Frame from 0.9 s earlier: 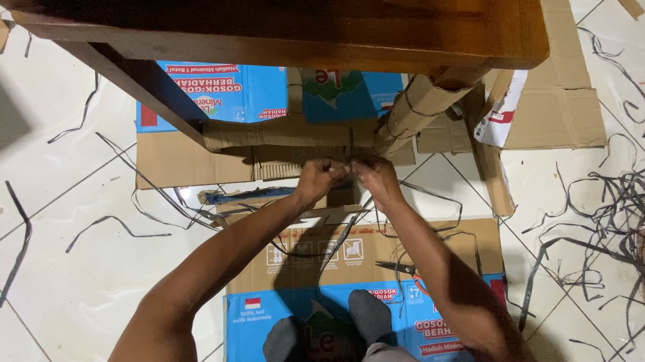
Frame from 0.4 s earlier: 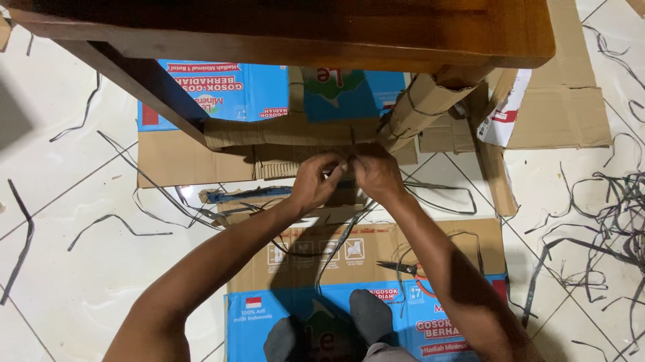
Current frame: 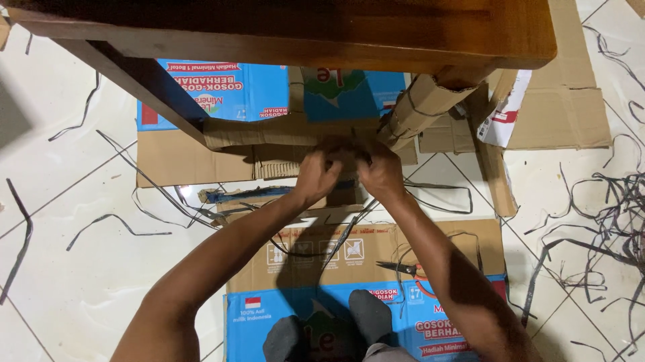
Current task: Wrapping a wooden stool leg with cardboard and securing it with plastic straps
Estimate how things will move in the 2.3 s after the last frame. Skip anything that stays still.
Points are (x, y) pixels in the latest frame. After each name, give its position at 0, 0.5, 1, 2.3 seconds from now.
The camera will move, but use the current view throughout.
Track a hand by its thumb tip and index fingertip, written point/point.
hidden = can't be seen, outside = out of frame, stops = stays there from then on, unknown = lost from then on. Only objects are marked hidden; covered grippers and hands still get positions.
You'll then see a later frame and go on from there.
right hand: (355, 152)/(354, 147) (358, 153)/(357, 143) (352, 158)/(351, 151) (372, 148)/(379, 157)

